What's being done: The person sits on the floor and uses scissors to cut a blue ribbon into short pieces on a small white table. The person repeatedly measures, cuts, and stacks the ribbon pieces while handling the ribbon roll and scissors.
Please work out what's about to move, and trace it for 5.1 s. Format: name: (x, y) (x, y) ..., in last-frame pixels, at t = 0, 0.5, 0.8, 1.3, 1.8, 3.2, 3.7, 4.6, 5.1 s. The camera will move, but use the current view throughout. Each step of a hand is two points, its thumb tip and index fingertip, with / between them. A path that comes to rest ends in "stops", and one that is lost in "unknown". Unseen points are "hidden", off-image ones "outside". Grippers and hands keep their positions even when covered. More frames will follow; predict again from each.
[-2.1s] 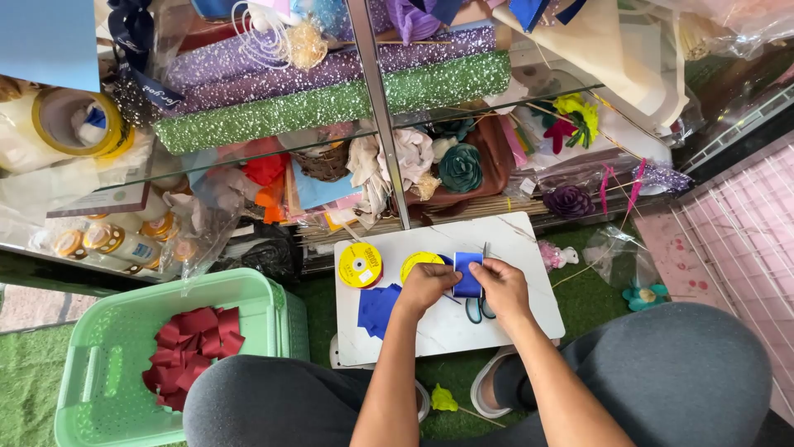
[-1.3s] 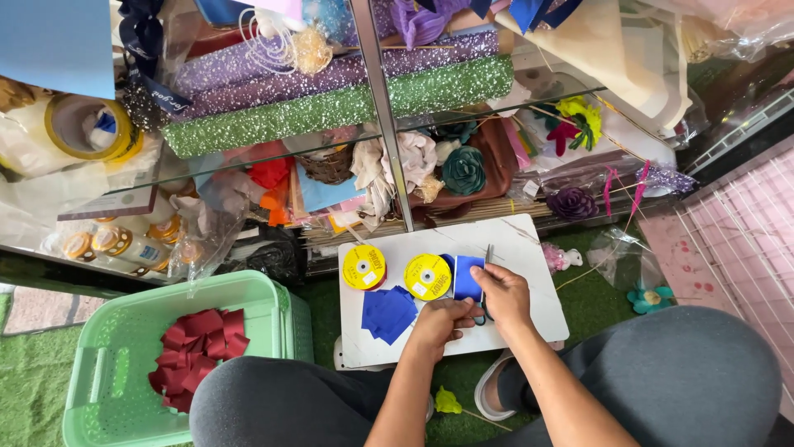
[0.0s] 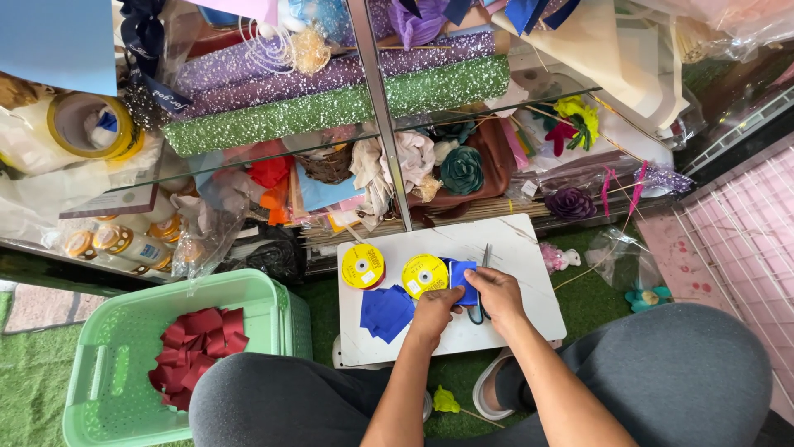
yellow spool of blue ribbon: (426, 277) (426, 277) (426, 277) (426, 277) (425, 274) (418, 262) stops
blue satin ribbon strip: (463, 282) (453, 281) (454, 274) (460, 267) (477, 254) (472, 268) (467, 269) (471, 270) (474, 269)
small white card: (463, 282) (462, 275) (461, 271) (460, 264) (485, 252) (472, 265) (467, 265) (472, 268) (475, 267)
left hand: (465, 288)/(466, 296) (452, 283)/(455, 291) (452, 277)/(461, 291) (457, 270)/(445, 256) (440, 295)/(426, 268) (466, 270)/(468, 270) (461, 272)/(464, 274) (464, 280)/(466, 283) (468, 280)/(472, 285)
right hand: (460, 271)/(465, 268) (472, 285)/(461, 280) (468, 279)/(462, 279) (468, 272)/(470, 274) (490, 263)/(494, 262) (477, 266)/(478, 263) (477, 259)/(479, 263) (483, 262)/(484, 268) (488, 265)/(488, 271)

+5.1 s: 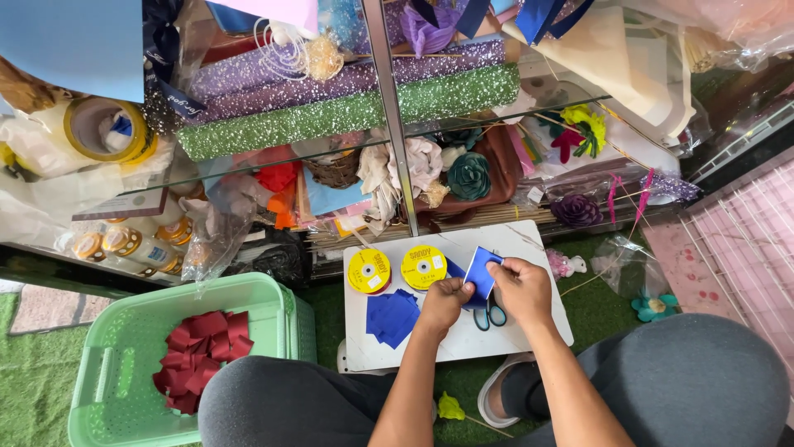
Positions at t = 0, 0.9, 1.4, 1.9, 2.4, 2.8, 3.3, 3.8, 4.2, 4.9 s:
black and teal scissors: (489, 309) (489, 309) (489, 309) (488, 295) (502, 301) (492, 281) (475, 315) (484, 306) (483, 298) (480, 281)
blue satin ribbon strip: (480, 274) (470, 269) (476, 267) (459, 272) (458, 273) (453, 281) (448, 280) (447, 279) (448, 279) (458, 276)
small white card: (481, 272) (471, 265) (479, 264) (459, 265) (457, 266) (448, 272) (442, 270) (439, 270) (440, 269) (456, 270)
left hand: (473, 285)/(477, 290) (463, 281)/(467, 285) (471, 280)/(475, 284) (452, 279)/(456, 284) (453, 281)/(457, 285) (451, 277)/(456, 286) (443, 280)/(443, 273) (443, 281)/(443, 283) (444, 282)/(447, 282) (457, 283)/(460, 282)
right hand: (495, 270)/(495, 276) (466, 273)/(475, 285) (474, 271)/(480, 279) (486, 304)/(494, 300) (493, 320)/(515, 303) (482, 306)/(483, 289) (499, 340)/(463, 319) (495, 312)/(479, 333) (497, 307)/(478, 324) (490, 292)/(470, 303)

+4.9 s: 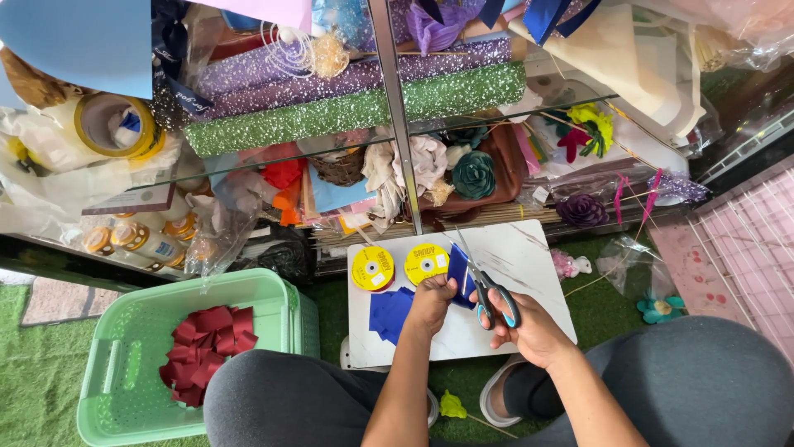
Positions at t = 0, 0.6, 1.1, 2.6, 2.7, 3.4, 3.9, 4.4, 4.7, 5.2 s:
black and teal scissors: (481, 279) (479, 282) (479, 287) (500, 315) stops
yellow spool of blue ribbon: (427, 264) (427, 264) (427, 264) (427, 264) (427, 264) (426, 262) (441, 246) (455, 225) stops
blue satin ribbon strip: (460, 274) (458, 275) (454, 280) (468, 301) (469, 299) (486, 287) (490, 277) (495, 272) (492, 274) (482, 276)
small white card: (459, 268) (455, 269) (452, 272) (471, 270) (471, 273) (502, 259) (507, 252) (510, 248) (506, 248) (486, 257)
left hand: (459, 281)/(463, 280) (456, 279)/(457, 279) (453, 281)/(449, 285) (462, 284)/(454, 285) (456, 276)/(450, 281) (452, 275)/(410, 257) (460, 258)/(424, 236) (461, 239)/(441, 212) (451, 250)/(430, 228) (432, 255)/(428, 240)
right hand: (492, 290)/(471, 301) (489, 292)/(471, 302) (487, 299)/(471, 308) (470, 282)/(473, 281) (470, 282)/(472, 282) (501, 267)/(505, 270) (501, 259)/(507, 263) (507, 255)/(508, 262) (503, 256)/(504, 263) (484, 265)/(487, 269)

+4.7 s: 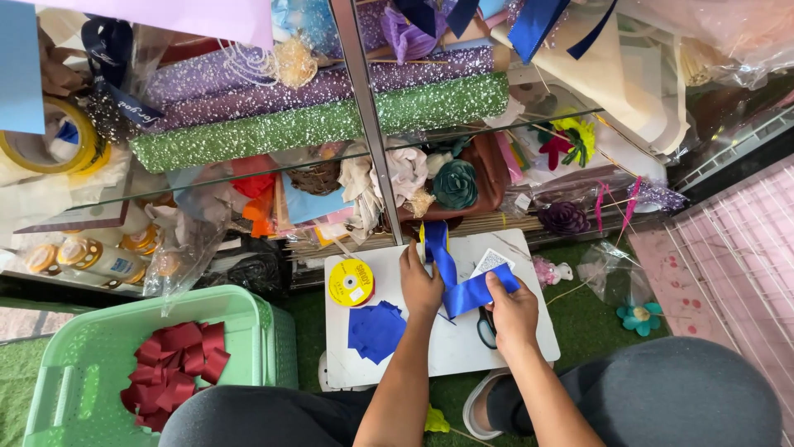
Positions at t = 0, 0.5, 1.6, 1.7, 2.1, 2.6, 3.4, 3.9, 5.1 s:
blue satin ribbon strip: (478, 292) (467, 293) (455, 294) (454, 293) (453, 293) (446, 288) (435, 288) stops
small white card: (491, 264) (471, 273) (456, 289) (454, 287) (453, 288) (446, 283) (431, 283) (426, 285) (430, 289)
left hand: (435, 263)/(412, 240) (415, 270)/(410, 253) (445, 294)/(445, 286) (444, 296)/(444, 287) (443, 295)/(446, 288) (439, 288)/(442, 282) (425, 280)/(429, 285) (414, 275)/(419, 285) (421, 276)/(424, 284)
right hand: (488, 273)/(489, 280) (469, 282)/(472, 285) (459, 283)/(462, 289) (458, 283)/(462, 291) (458, 282)/(462, 291) (442, 295)/(444, 286) (439, 300)/(441, 301) (432, 312)/(439, 311) (438, 316)/(445, 281)

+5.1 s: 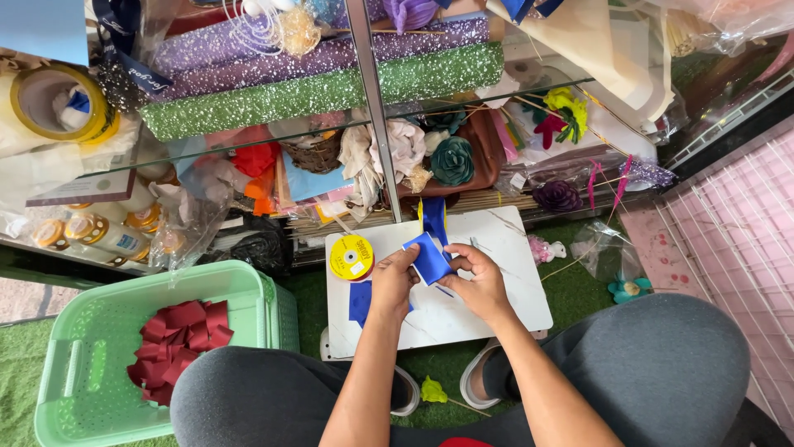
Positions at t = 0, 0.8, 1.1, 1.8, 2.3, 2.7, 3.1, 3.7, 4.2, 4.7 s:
black and teal scissors: (474, 243) (474, 243) (474, 243) (474, 243) (474, 243) (474, 243) (483, 283) (467, 288) (458, 290) (460, 273)
blue satin ribbon strip: (429, 258) (438, 267) (444, 263) (464, 255) (469, 253) (449, 248) (437, 245) (426, 246) (426, 247) (434, 254)
small white card: (428, 258) (435, 269) (444, 267) (461, 255) (469, 251) (449, 248) (437, 245) (422, 245) (423, 246) (434, 254)
left hand: (419, 247)/(422, 255) (431, 260)/(431, 268) (423, 248)/(420, 245) (461, 259)/(460, 255) (464, 256)/(465, 258) (441, 251)/(445, 251) (433, 248)/(438, 250) (422, 248)/(426, 251) (422, 248)/(426, 251) (439, 259)/(438, 259)
right hand: (435, 283)/(442, 250) (441, 278)/(441, 274) (446, 272)/(451, 269) (460, 256)/(468, 255) (467, 251)/(480, 255) (481, 260)/(489, 260) (490, 305)/(496, 293) (481, 305)/(462, 304) (469, 301)/(454, 310) (471, 284)/(458, 294)

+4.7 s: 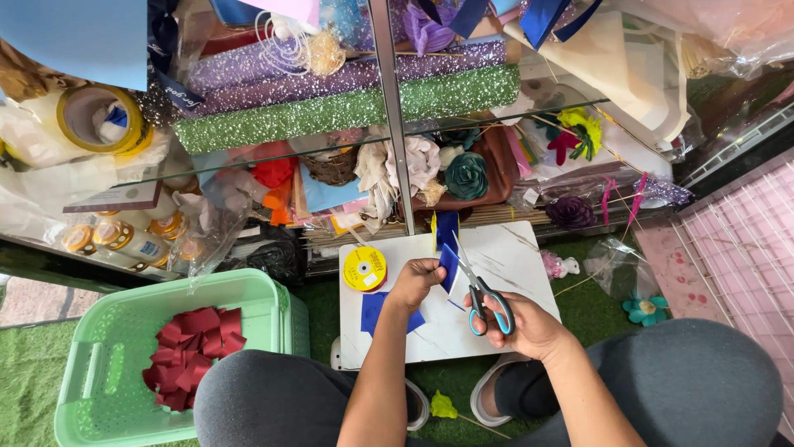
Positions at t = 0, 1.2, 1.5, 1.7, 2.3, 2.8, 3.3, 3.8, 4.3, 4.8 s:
black and teal scissors: (476, 286) (477, 296) (479, 291) (480, 292) (495, 278) (500, 268) stops
blue satin ribbon strip: (448, 267) (446, 267) (449, 272) (448, 271) (446, 266) (461, 267) (468, 275) (464, 276) (455, 267) (404, 254)
small white card: (448, 267) (447, 270) (450, 275) (450, 275) (448, 267) (455, 253) (465, 271) (460, 272) (453, 266) (377, 270)
short blue ribbon piece: hidden hidden hidden hidden hidden hidden (437, 263) (399, 304) (385, 313) (385, 313)
left hand: (452, 272)/(451, 272) (449, 271)/(448, 270) (450, 274)/(450, 274) (451, 274)/(451, 274) (442, 269)/(444, 269) (459, 269)/(455, 263) (435, 266)/(434, 270) (398, 297)/(375, 291) (457, 271)/(456, 270) (396, 251)/(395, 262)
right hand: (485, 297)/(472, 307) (472, 306)/(475, 316) (471, 300)/(473, 313) (470, 303)/(474, 314) (485, 293)/(490, 282) (473, 279)/(482, 280) (475, 275)/(476, 281) (469, 274)/(471, 279) (459, 279)/(471, 250) (456, 281)/(458, 274)

